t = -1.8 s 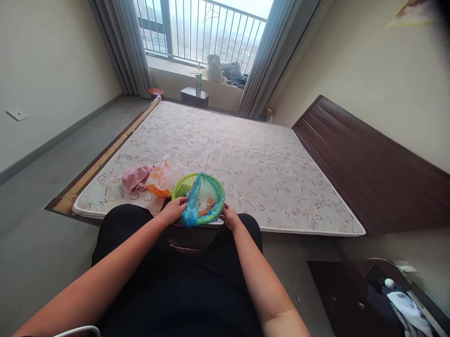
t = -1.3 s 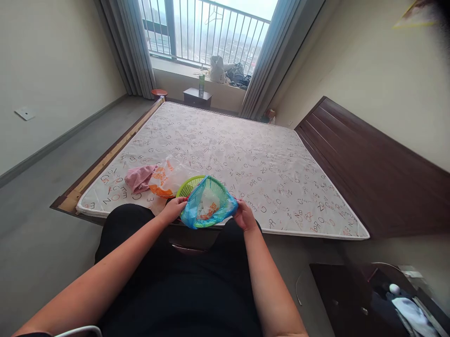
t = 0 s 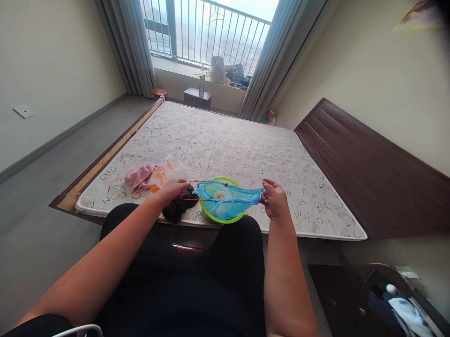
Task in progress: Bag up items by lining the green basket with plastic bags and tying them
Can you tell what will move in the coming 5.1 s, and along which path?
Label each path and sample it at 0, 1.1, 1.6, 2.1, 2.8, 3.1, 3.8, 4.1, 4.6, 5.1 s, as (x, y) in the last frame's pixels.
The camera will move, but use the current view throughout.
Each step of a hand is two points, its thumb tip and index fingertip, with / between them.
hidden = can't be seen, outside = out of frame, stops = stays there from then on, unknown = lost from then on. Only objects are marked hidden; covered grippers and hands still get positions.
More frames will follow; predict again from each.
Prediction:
blue drawstring trash bag: (225, 199) (228, 203) (227, 208) (210, 197) (224, 212) (222, 211) (219, 212) (221, 212) (221, 213) (221, 202)
left hand: (193, 182)/(188, 185) (236, 183)/(233, 152) (228, 180)/(234, 170) (237, 214)/(239, 213) (233, 194)/(230, 209) (228, 187)/(231, 195) (220, 202)/(222, 206) (216, 200)/(226, 199) (221, 203)/(228, 199) (199, 190)/(202, 197)
right hand: (263, 181)/(265, 180) (245, 177)/(249, 156) (250, 184)/(255, 165) (230, 197)/(224, 191) (236, 194)/(233, 195) (234, 199)/(232, 201) (227, 200)/(224, 197) (226, 198)/(223, 191) (231, 195)/(228, 188) (250, 195)/(251, 187)

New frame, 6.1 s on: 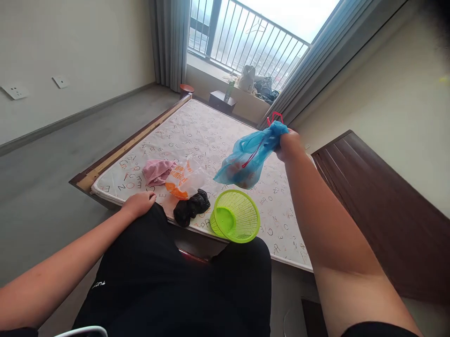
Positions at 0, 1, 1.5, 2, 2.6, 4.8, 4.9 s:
blue drawstring trash bag: (247, 157) (156, 130) (129, 168) stops
white plastic bag with orange print: (186, 180) (186, 180) (183, 183) (190, 176) (204, 161) (140, 139) (140, 139)
pink towel: (157, 171) (157, 171) (157, 171) (157, 171) (157, 171) (284, 68) (315, 71)
right hand: (272, 124)/(273, 128) (186, 105)/(183, 104) (192, 186)/(196, 182) unknown

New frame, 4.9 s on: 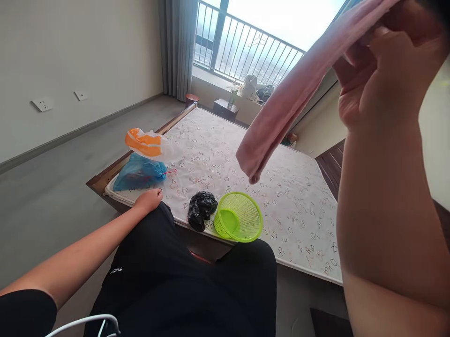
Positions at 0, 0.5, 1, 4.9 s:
pink towel: (302, 84) (310, 165) (264, 200) (229, 186)
left hand: (161, 193)/(161, 198) (163, 194)/(162, 196) (164, 196)/(164, 197) (226, 198)/(222, 188)
right hand: (366, 42)/(369, 13) (370, 124)/(376, 111) (308, 189)/(302, 188) (227, 193)/(224, 187)

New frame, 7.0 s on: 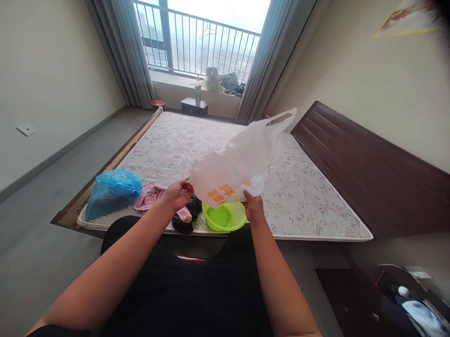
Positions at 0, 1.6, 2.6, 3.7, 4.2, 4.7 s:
white plastic bag with orange print: (232, 168) (229, 200) (236, 206) (224, 212) (224, 205) (218, 209)
left hand: (191, 184)/(188, 179) (191, 183)/(203, 174) (227, 209)/(230, 206) unknown
right hand: (244, 190)/(246, 185) (258, 205)/(255, 200) (260, 206)/(265, 213) (238, 243)/(241, 221) (244, 204)/(244, 201) (239, 214)/(240, 198)

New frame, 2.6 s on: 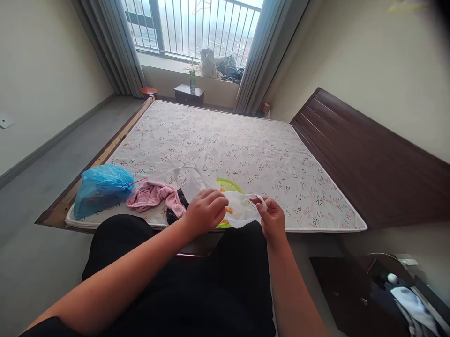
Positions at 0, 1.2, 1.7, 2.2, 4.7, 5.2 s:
white plastic bag with orange print: (232, 206) (220, 209) (221, 201) (213, 205) (219, 196) (219, 196)
black plastic bag: (177, 206) (177, 206) (177, 206) (177, 206) hidden (224, 185)
right hand: (258, 204)/(263, 211) (235, 239)/(238, 217) (241, 200)/(241, 196) (236, 210)/(237, 194) (241, 224)/(236, 222) (224, 192)/(219, 189)

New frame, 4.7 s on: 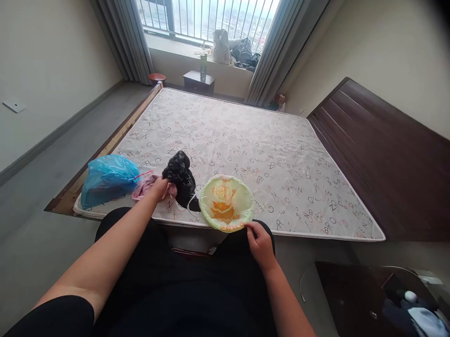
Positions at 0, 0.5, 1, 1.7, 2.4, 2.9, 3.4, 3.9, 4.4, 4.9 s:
white plastic bag with orange print: (226, 202) (226, 202) (226, 202) (226, 202) (226, 202) (225, 203) (232, 212) (216, 211) (228, 209) (230, 214)
black plastic bag: hidden (236, 190) (213, 217) (219, 229) (228, 203) (225, 219) (225, 219) (213, 209) (220, 213) (223, 213)
right hand: (249, 228)/(244, 225) (234, 194)/(228, 189) (210, 231)/(209, 219) (227, 226)/(224, 217) (234, 206)/(235, 198) (245, 213)/(247, 212) unknown

